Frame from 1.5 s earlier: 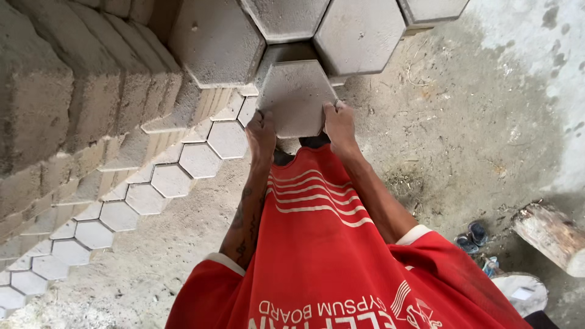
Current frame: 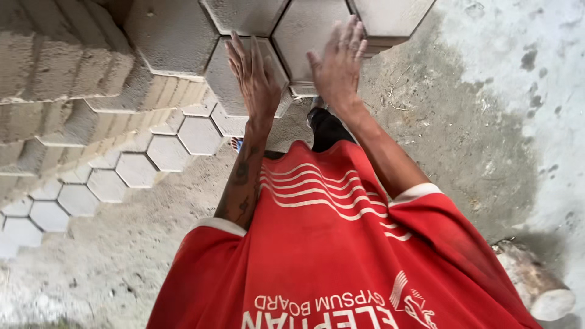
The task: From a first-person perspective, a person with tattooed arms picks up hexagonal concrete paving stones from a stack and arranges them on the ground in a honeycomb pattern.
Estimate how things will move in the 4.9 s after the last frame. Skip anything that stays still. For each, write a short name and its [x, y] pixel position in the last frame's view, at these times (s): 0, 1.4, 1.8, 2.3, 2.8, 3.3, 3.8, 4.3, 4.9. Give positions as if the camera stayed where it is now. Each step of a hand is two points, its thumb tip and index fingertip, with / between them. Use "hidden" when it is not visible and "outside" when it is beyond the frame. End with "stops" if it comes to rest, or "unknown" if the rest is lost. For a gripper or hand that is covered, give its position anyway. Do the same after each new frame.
left hand: [267, 58]/[252, 36] [283, 11]/outside [281, 5]/outside outside outside outside outside outside outside
right hand: [309, 51]/[340, 22] outside outside outside outside outside outside outside outside

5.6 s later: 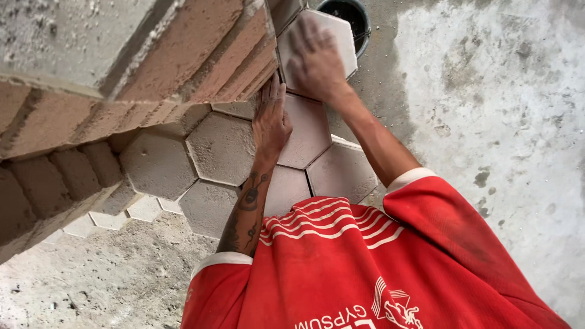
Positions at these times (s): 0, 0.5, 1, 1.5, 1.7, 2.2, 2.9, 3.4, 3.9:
left hand: [280, 110]/[282, 84] [269, 118]/[270, 100] [267, 127]/[270, 109] [279, 149]/[277, 132] [286, 172]/[278, 154] [293, 219]/[290, 202] [306, 231]/[300, 212] [314, 226]/[306, 209] [327, 213]/[318, 195]
right hand: [290, 58]/[289, 27] [308, 65]/[327, 37] [290, 105]/[289, 73] [321, 151]/[334, 131] [319, 157]/[334, 137] [339, 194]/[361, 177] [357, 205]/[384, 192] [353, 173]/[364, 148] [373, 180]/[359, 169]

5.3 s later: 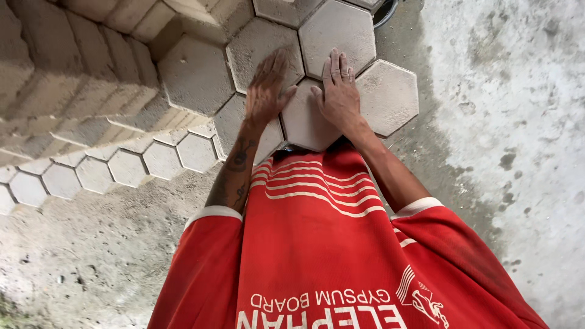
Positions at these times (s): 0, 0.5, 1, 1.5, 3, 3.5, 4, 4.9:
left hand: [297, 86]/[287, 58] [295, 63]/[297, 40] [300, 54]/[301, 33] [279, 47]/[281, 24] [303, 86]/[300, 61] [299, 85]/[299, 64] [345, 98]/[344, 74] [348, 97]/[351, 69]
right hand: [313, 88]/[326, 61] [313, 83]/[324, 56] [334, 64]/[350, 35] [303, 61]/[322, 26] [349, 58]/[382, 45] [367, 107]/[393, 89] [414, 76]/[425, 64] [398, 68]/[406, 56]

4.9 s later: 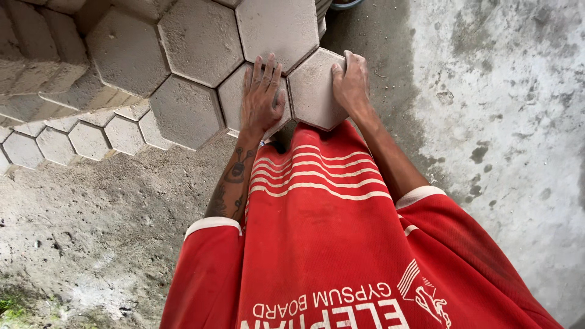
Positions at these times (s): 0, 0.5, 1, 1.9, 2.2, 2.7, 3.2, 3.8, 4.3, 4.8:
left hand: [281, 94]/[280, 65] [277, 49]/[274, 26] [254, 28]/[251, 0] [238, 52]/[238, 31] [210, 92]/[203, 71] [198, 119]/[175, 99] [234, 154]/[232, 130] [255, 141]/[233, 115] [261, 135]/[247, 101] [269, 152]/[281, 139]
right hand: [336, 65]/[346, 52] [328, 66]/[344, 62] [278, 41]/[283, 4] [286, 58]/[306, 14] [275, 105]/[293, 68] [270, 120]/[293, 97] [274, 150]/[284, 127] [283, 194]/[303, 173] [280, 163]/[299, 144] [287, 109]/[302, 83]

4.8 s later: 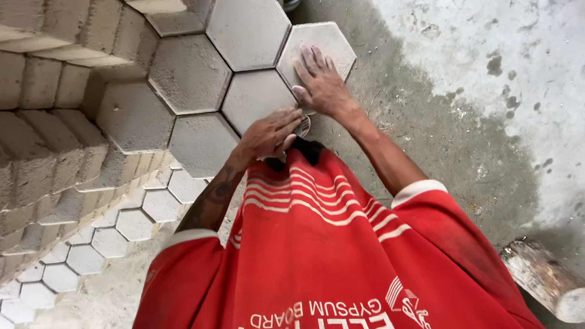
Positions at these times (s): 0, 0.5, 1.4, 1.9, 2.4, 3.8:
left hand: [295, 136]/[301, 119] [271, 82]/[264, 60] [136, 100]/[145, 109] [192, 47]/[149, 31] [195, 41]/[153, 14] [187, 29]/[173, 4]
right hand: [293, 88]/[295, 58] [288, 47]/[304, 19] [185, 76]/[188, 48] [200, 49]/[198, 22] [225, 34]/[226, 4] [201, 34]/[190, 2]

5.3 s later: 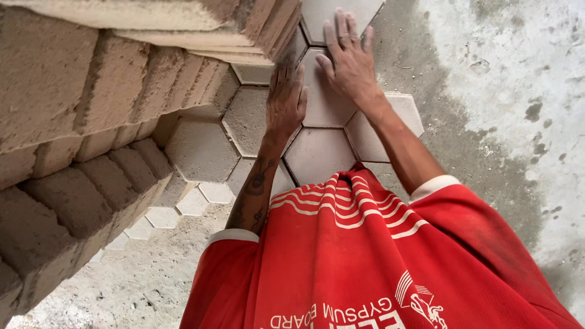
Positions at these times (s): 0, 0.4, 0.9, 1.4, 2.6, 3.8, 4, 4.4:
left hand: [306, 87]/[302, 65] [306, 87]/[302, 65] [311, 117]/[302, 94] [288, 124]/[282, 106] [270, 117]/[266, 100] [316, 137]/[299, 109] [285, 119]/[260, 105] [264, 133]/[243, 119]
right hand: [316, 54]/[326, 19] [354, 65]/[387, 49] [329, 107]/[334, 78] [349, 82]/[371, 52] [345, 68]/[355, 53] [333, 109]/[346, 86] [346, 119]/[363, 96] [333, 130]/[348, 103]

